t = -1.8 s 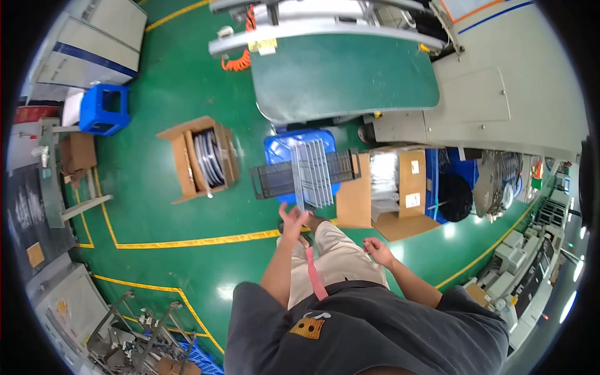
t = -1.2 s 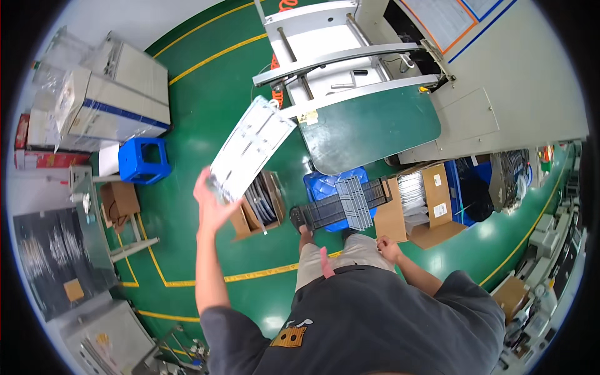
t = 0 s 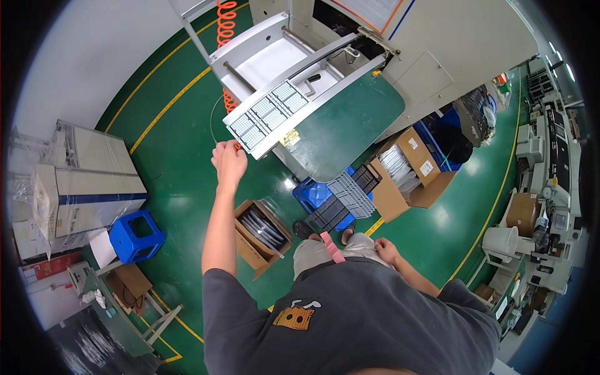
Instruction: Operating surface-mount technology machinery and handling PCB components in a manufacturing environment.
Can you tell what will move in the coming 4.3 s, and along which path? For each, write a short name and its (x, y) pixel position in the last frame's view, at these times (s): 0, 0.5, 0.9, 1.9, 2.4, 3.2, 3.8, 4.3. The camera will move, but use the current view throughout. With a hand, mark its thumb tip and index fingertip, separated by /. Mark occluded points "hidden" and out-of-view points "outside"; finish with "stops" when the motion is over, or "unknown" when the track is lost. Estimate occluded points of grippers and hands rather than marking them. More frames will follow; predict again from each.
white PCB panel: (268, 114) (319, 80) (363, 58) (363, 58) (363, 58) (363, 58) hidden hidden
white PCB panel: hidden hidden (349, 199) (348, 226) (252, 131) (263, 118) (308, 91) (335, 76)
left hand: (240, 152)/(235, 143) (288, 125)/(278, 113) (358, 219)/(344, 218) (354, 260)/(336, 249) (239, 176)/(221, 154) (226, 149)/(212, 141) (287, 129)/(276, 120) (360, 220)/(346, 222)
right hand: (375, 243)/(375, 245) (384, 247)/(384, 248) (400, 247)/(398, 249) (399, 236)/(399, 238) (382, 236)/(381, 238) (377, 242)/(377, 244) (392, 240)/(392, 242) (416, 235)/(416, 236)

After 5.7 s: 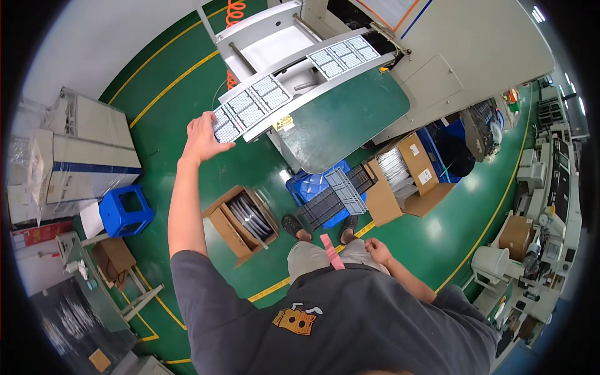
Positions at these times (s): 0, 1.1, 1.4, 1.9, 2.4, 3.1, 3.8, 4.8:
white PCB panel: hidden hidden (335, 197) (340, 200) (335, 199) (315, 148) stops
white PCB panel: hidden hidden hidden hidden (357, 193) (357, 193) (340, 191) (343, 126)
left hand: (230, 146)/(214, 118) (351, 226)/(333, 222) (354, 217)/(338, 217) (355, 222)/(342, 223) (357, 237)/(328, 243) (335, 199)/(308, 208) (358, 210)/(343, 211) (364, 156)/(342, 156)
right hand: (366, 245)/(365, 244) (381, 246)/(380, 244) (409, 238)/(408, 238) (422, 228)/(421, 229) (413, 222)/(413, 224) (414, 235)/(414, 235) (423, 246)/(422, 246) (423, 223)/(422, 224)

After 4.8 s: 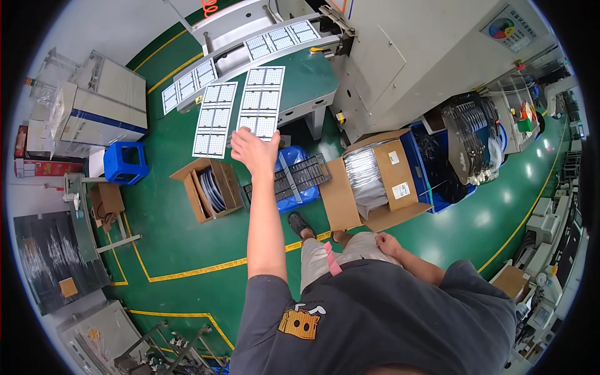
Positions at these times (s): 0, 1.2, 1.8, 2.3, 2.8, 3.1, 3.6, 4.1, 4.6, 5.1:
white PCB panel: (291, 178) (310, 198) (317, 100) (316, 88) (316, 91) (316, 91) (316, 91) (316, 91) (316, 91) hidden
black slotted PCB rack: (288, 180) (288, 180) (288, 180) (288, 180) (288, 180) (288, 180) (282, 182) (399, 258) (495, 282) (497, 282)
green solder paste jar: hidden hidden hidden hidden hidden hidden hidden (531, 137) (531, 137) (513, 116)
green jar lid: hidden hidden hidden hidden hidden hidden hidden (535, 136) (535, 136) (516, 116)
left hand: (275, 134)/(244, 129) (315, 225)/(299, 218) (330, 141)/(296, 128) (328, 118)/(299, 110) (327, 181)/(315, 173) (276, 243)/(268, 242) (239, 198)/(242, 197) (362, 247)/(355, 247) (506, 275)/(507, 271) (515, 124)/(505, 113)
right hand: (376, 239)/(375, 240) (372, 252)/(372, 251) (378, 237)/(378, 238) (384, 240)/(384, 240) (385, 242)/(386, 242) (382, 255)/(383, 257) (339, 288)/(339, 286) (392, 282)/(394, 274) (502, 285)/(505, 284) (493, 292)/(489, 296)

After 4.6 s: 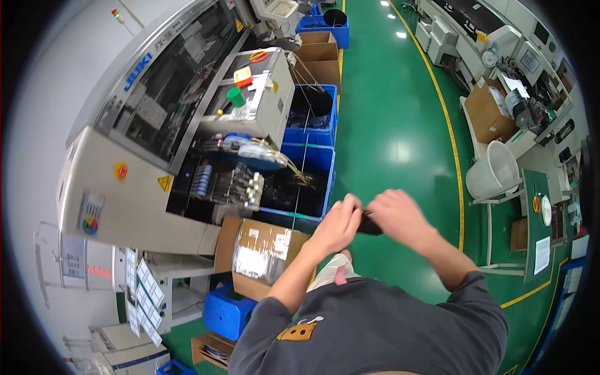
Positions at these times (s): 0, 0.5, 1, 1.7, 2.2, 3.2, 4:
black slotted PCB rack: (368, 223) (442, 159) (433, 109) (419, 39) (413, 21) outside outside
green solder paste jar: (237, 99) (236, 104) (286, 46) outside outside outside outside
green jar lid: (234, 94) (236, 100) (288, 42) outside outside outside outside
left hand: (352, 212)/(354, 204) (250, 98)/(235, 110) (290, 49)/(278, 49) outside outside outside outside
right hand: (376, 217)/(376, 211) (457, 168)/(459, 177) (436, 112)/(439, 115) (437, 51)/(436, 52) (414, 25)/(414, 27) outside outside

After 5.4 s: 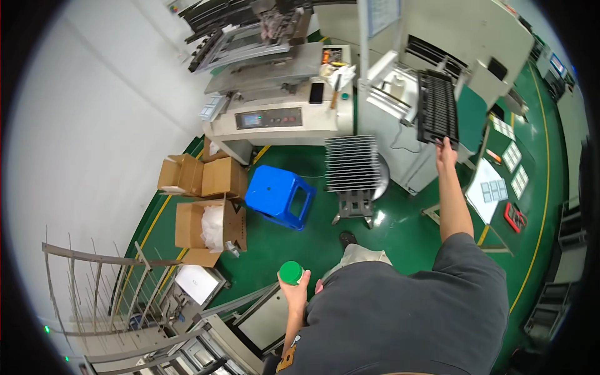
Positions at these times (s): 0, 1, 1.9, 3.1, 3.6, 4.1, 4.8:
black slotted PCB rack: (438, 108) (428, 100) stops
green solder paste jar: (292, 276) (190, 197) (184, 159) (182, 122) (178, 116) (180, 116) (185, 113)
green jar lid: (291, 272) (190, 194) (184, 157) (177, 106) (227, 87) (212, 83) (212, 83)
translucent inner jar cap: hidden hidden hidden (183, 122) (178, 115) (177, 111) (183, 108)
left hand: (306, 272)/(293, 268) (203, 200)/(193, 191) (190, 165)/(189, 158) (180, 125)/(187, 120) (182, 117)/(179, 112) (183, 118)/(180, 111) (187, 116)/(187, 108)
right hand: (446, 137)/(444, 137) (181, 196)/(188, 183) (178, 159)/(180, 151) (180, 109)/(175, 103) (225, 91)/(229, 79) (174, 110)/(175, 109) (178, 108)/(180, 106)

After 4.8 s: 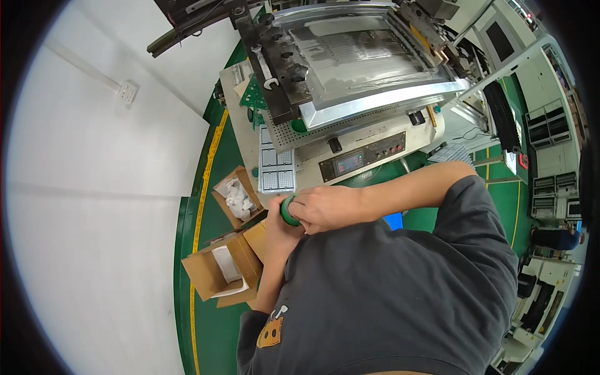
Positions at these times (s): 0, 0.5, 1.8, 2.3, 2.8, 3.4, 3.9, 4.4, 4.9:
green solder paste jar: (292, 211) (302, 210) (308, 166) (305, 164) (304, 165) (302, 160) (304, 160) (312, 163) (294, 177)
translucent inner jar cap: (295, 209) (308, 207) (315, 160) (315, 158) (304, 158) (299, 151) (296, 145) (297, 132) (318, 122)
left hand: (309, 216)/(287, 199) (322, 217)/(301, 195) (320, 176)/(291, 155) (323, 179)/(289, 157) (319, 181)/(288, 154) (317, 176)/(287, 152) (318, 175)/(288, 152) (325, 180)/(296, 155) (313, 186)/(280, 164)
right hand: (307, 221)/(305, 213) (328, 223)/(325, 213) (323, 164)/(327, 164) (321, 155)/(328, 155) (315, 162)/(317, 158) unknown

